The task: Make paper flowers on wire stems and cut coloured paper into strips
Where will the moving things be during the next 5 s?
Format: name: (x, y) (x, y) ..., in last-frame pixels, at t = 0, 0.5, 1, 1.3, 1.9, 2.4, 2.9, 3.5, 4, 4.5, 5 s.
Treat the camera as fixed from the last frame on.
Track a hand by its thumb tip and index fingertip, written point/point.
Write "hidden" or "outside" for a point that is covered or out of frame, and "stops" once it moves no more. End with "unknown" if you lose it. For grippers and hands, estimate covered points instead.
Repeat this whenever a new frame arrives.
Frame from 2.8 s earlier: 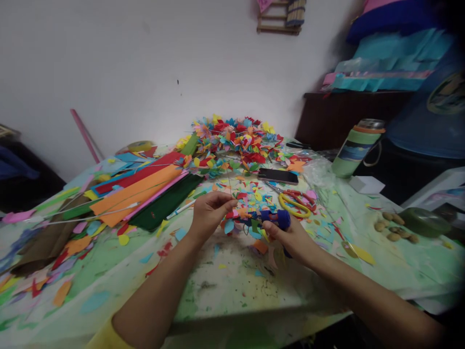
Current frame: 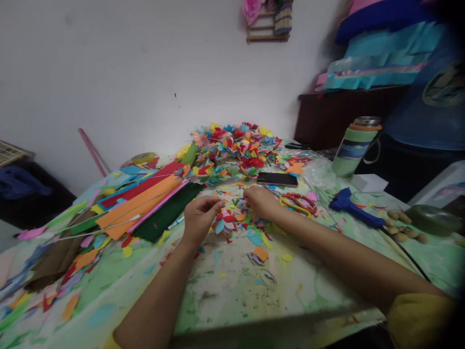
paper flower on wire stem: (224, 220) (230, 224) (232, 227) (232, 226) (232, 227) (232, 223) (227, 221) (228, 220) (231, 224) stops
yellow paper petal: hidden hidden hidden hidden hidden hidden hidden (248, 202) (236, 218) stops
left hand: (224, 203)/(222, 204) (230, 208)/(228, 208) (232, 211)/(229, 211) (232, 211)/(229, 210) (232, 212)/(230, 211) (227, 207)/(223, 206) (223, 203)/(219, 202) (225, 205)/(220, 204) (231, 208)/(225, 209) stops
right hand: (249, 200)/(246, 201) (237, 214)/(241, 217) (235, 224)/(238, 226) (234, 224)/(237, 227) (233, 224)/(237, 228) (242, 205)/(247, 211) (262, 203)/(261, 206) (247, 198)/(253, 200) (237, 214)/(240, 216) (236, 218)/(238, 216) (234, 218)/(238, 217)

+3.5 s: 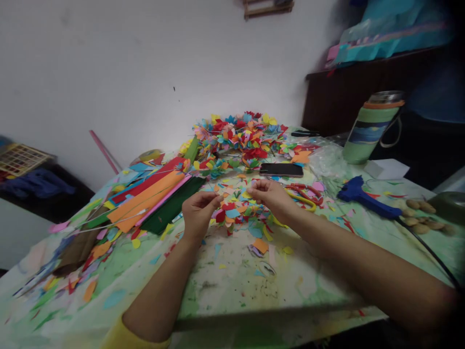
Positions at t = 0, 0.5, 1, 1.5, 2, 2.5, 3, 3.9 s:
paper flower on wire stem: (226, 213) (230, 217) (232, 218) (232, 219) (231, 219) (231, 219) (211, 202) (209, 205)
yellow paper petal: (247, 195) (235, 211) (235, 212) (234, 212) (235, 214) (234, 214) hidden hidden
left hand: (223, 198)/(218, 197) (229, 201)/(224, 202) (230, 202)/(224, 204) (230, 203)/(226, 204) (231, 203)/(226, 205) (230, 203)/(225, 205) (191, 182)/(189, 189) (195, 184)/(193, 188)
right hand: (245, 191)/(252, 193) (235, 207)/(239, 209) (236, 211)/(237, 208) (234, 211)/(238, 210) (235, 213)/(238, 211) (236, 214)/(238, 212) (257, 185)/(256, 187) (286, 171)/(287, 177)

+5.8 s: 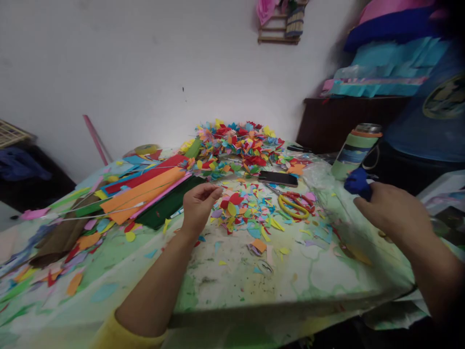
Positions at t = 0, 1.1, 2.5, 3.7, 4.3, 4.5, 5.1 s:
blue hot glue gun: (359, 184) (278, 215) (279, 216) (335, 200) stops
paper flower on wire stem: (230, 205) (234, 216) (232, 219) (219, 205) (229, 212) (233, 214) (241, 221)
left hand: (223, 190)/(219, 189) (235, 200)/(232, 202) (234, 200)/(230, 202) (214, 190)/(210, 190) (224, 196)/(220, 196) (229, 200)/(226, 200) (240, 209)/(238, 209)
right hand: (357, 197)/(364, 199) (261, 217)/(270, 229) (262, 220)/(273, 232) (255, 233)/(258, 233) (253, 220)/(252, 213) (250, 219)/(251, 215) (248, 217)/(251, 220)

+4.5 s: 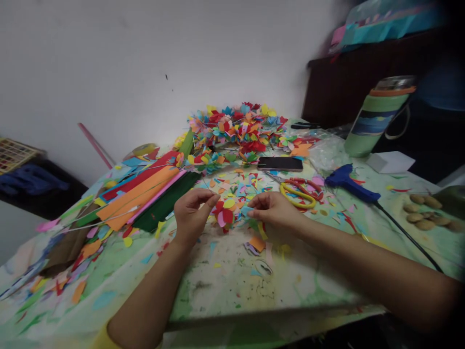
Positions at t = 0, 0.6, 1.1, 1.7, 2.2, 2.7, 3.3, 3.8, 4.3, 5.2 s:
paper flower on wire stem: (225, 212) (233, 220) (233, 221) (233, 222) (233, 221) (223, 209) (174, 159) (177, 154) (182, 156) (211, 159)
light blue paper petal: (246, 210) (243, 213) (239, 215) (239, 214) (238, 214) (229, 204) (182, 148) (185, 146) (191, 151) hidden
left hand: (218, 197)/(215, 198) (231, 206)/(229, 207) (231, 207)/(229, 208) (232, 207)/(229, 209) (233, 207)/(231, 211) (212, 193)/(208, 195) (146, 125)/(138, 132) (159, 114)/(155, 118) (174, 123)/(170, 127) (207, 131)/(202, 135)
right hand: (245, 216)/(247, 210) (241, 214)/(246, 217) (241, 214)/(250, 221) (237, 215)/(248, 222) (239, 215)/(248, 222) (251, 195)/(258, 205) (258, 204)/(260, 208) (179, 245)/(183, 239) (208, 213)/(212, 214) (223, 143)/(232, 149)

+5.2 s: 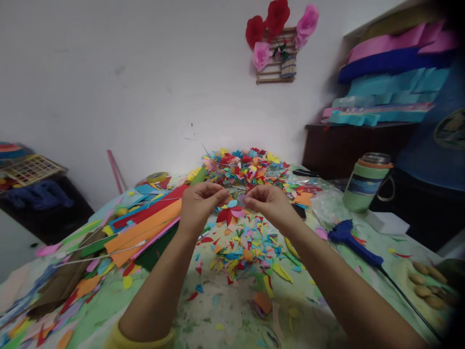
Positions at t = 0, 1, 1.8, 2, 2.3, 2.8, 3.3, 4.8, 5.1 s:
paper flower on wire stem: (230, 212) (238, 229) (230, 223) (228, 224) (226, 224) (228, 224) (223, 208) (198, 206) (198, 205)
lilac paper petal: (243, 201) (243, 203) (238, 221) (237, 220) (235, 220) (232, 215) (228, 211) (203, 206) (203, 206)
left hand: (230, 190)/(225, 191) (245, 202)/(243, 202) (224, 188)/(220, 187) (225, 189)/(221, 188) (223, 189)/(219, 188) (224, 189)/(220, 188) (210, 191)/(205, 191) (189, 183)/(183, 178) (186, 184)/(181, 179)
right hand: (241, 200)/(247, 204) (247, 203)/(245, 206) (240, 210)/(231, 215) (237, 210)/(232, 220) (230, 215)/(232, 223) (233, 216)/(227, 220) (280, 206)/(281, 209) (278, 242)/(280, 245) (303, 249)/(310, 250)

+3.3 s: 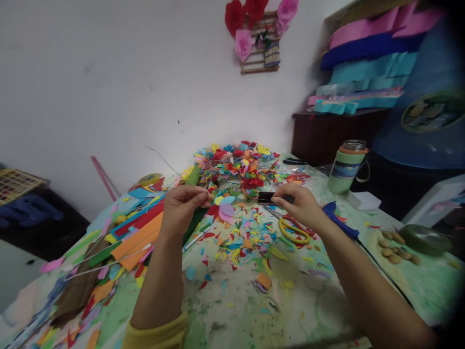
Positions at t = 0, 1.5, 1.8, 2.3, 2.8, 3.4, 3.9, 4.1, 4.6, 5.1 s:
paper flower on wire stem: (222, 207) (199, 208) (199, 208) (200, 210) (202, 209) (211, 212) (218, 218) stops
lilac paper petal: (227, 209) (204, 208) (204, 208) (206, 209) (208, 208) hidden hidden hidden hidden hidden
left hand: (208, 194)/(204, 194) (188, 189)/(182, 184) (186, 190)/(180, 186) (191, 189)/(184, 185) (193, 190)/(189, 187) (204, 191)/(202, 190) (211, 195)/(209, 193) stops
right hand: (272, 198)/(274, 201) (273, 229)/(275, 230) (295, 232)/(301, 231) (274, 238)/(274, 239) (248, 242)/(249, 243) (240, 191)/(238, 191) (222, 205)/(215, 211) (223, 206)/(217, 212) (225, 208)/(218, 213) (223, 212)/(217, 217)

